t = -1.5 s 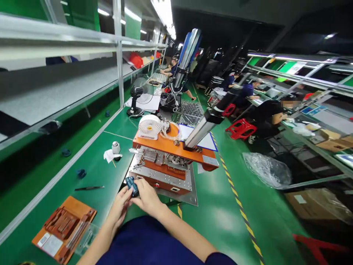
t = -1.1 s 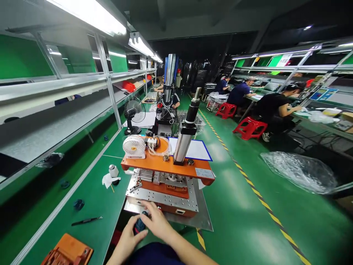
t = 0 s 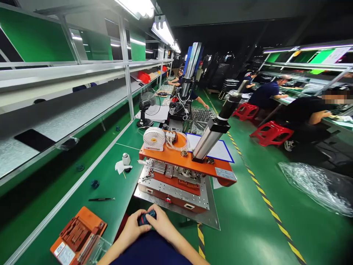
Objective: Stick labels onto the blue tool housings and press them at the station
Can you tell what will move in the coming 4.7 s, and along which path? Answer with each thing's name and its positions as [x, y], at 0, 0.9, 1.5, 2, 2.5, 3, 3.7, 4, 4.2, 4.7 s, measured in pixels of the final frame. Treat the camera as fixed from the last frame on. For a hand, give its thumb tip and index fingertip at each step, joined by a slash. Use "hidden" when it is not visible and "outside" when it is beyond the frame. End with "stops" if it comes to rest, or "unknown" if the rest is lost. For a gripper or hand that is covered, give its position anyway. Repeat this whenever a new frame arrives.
blue tool housing: [146, 218] [148, 223] [150, 223] [151, 224] [153, 223] [154, 224] [158, 224] [162, 207] [166, 201] [189, 179]
blue tool housing: hidden hidden hidden hidden hidden hidden hidden [187, 178] [187, 178] [207, 199]
left hand: [151, 228]/[149, 215] [152, 235]/[150, 221] [154, 235]/[151, 221] [155, 231]/[151, 219] [155, 230]/[152, 218] [157, 232]/[153, 219] [160, 232]/[156, 219] [165, 214]/[159, 204] [168, 208]/[162, 198] [186, 182]/[185, 178]
right hand: [149, 216]/[148, 213] [149, 221]/[149, 220] [151, 222]/[151, 220] [152, 222]/[152, 218] [153, 222]/[154, 217] [155, 223]/[155, 218] [157, 223]/[158, 219] [190, 183]/[189, 177] [188, 179]/[188, 175] [209, 204]/[209, 198]

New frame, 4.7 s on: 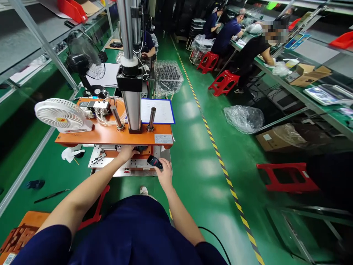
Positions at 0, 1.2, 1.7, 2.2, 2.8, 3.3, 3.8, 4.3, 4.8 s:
blue tool housing: [155, 162] hidden [73, 216] outside outside stops
blue tool housing: outside outside outside outside outside outside outside outside [18, 245]
left hand: [139, 151]/[138, 147] [87, 165]/[88, 165] [81, 224]/[81, 207] outside outside outside outside outside/[32, 261] [46, 260]/[47, 263]

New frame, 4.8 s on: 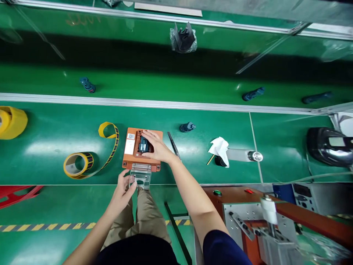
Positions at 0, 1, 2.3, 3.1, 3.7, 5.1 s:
black tweezers: [174, 145] [174, 144] [131, 131] [133, 129] [166, 134] [164, 138]
yellow roll of labels: [87, 161] [88, 161] [87, 170] [89, 168] [85, 161] [85, 161]
clear hinged jig lid: [140, 178] [146, 159] stops
left hand: [134, 181]/[129, 171] [111, 137]/[114, 128] [105, 144]/[105, 143] [108, 145]/[107, 144] [118, 133]/[113, 123] [140, 164]/[147, 153]
right hand: [142, 155]/[141, 134] [175, 149]/[178, 150] [121, 136]/[123, 134] [120, 134]/[124, 133] [154, 137]/[156, 138] [154, 141]/[156, 140]

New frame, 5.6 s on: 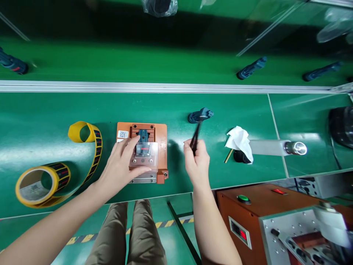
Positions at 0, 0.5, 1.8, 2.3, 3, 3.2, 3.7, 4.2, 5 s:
black tweezers: [196, 136] [181, 142] [189, 151] stops
clear hinged jig lid: [145, 160] [141, 198] [139, 203] stops
left hand: [147, 168]/[140, 138] [129, 220]/[141, 218] [125, 192]/[127, 178] unknown
right hand: [185, 144]/[185, 145] [176, 151]/[175, 142] [134, 167]/[147, 149] unknown

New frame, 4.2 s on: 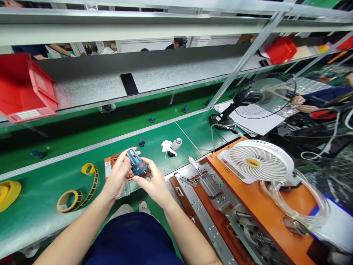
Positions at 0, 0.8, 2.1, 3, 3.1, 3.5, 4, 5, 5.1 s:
blue tool housing: [137, 163] [126, 152] [144, 202] [178, 238] [176, 237] [169, 235] [167, 236] [168, 232] [169, 232]
left hand: [133, 157]/[135, 149] [127, 158]/[131, 139] [145, 209]/[152, 194] [174, 250]/[179, 233] [173, 250]/[178, 233] [165, 246]/[170, 230] [162, 244]/[169, 229] [164, 239]/[169, 223] [164, 239]/[169, 223]
right hand: [134, 178]/[138, 160] [125, 162]/[130, 146] [148, 200]/[154, 188] [177, 237]/[179, 232] [176, 237]/[178, 232] [169, 237]/[171, 232] [168, 236]/[170, 232] [168, 232]/[172, 228] [168, 232]/[172, 228]

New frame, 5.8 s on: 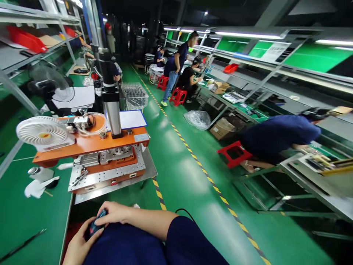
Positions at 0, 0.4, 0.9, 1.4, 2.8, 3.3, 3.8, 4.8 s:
blue tool housing: hidden hidden hidden [121, 156] hidden hidden [64, 251] hidden
blue tool housing: [97, 223] [100, 218] [101, 217] [99, 204] hidden [125, 157] hidden hidden
left hand: [100, 229]/[96, 219] [101, 225]/[98, 215] [103, 223]/[100, 213] [103, 209]/[98, 203] unknown
right hand: [93, 228]/[97, 219] [94, 225]/[101, 214] [97, 219]/[101, 211] [124, 164]/[123, 158] unknown

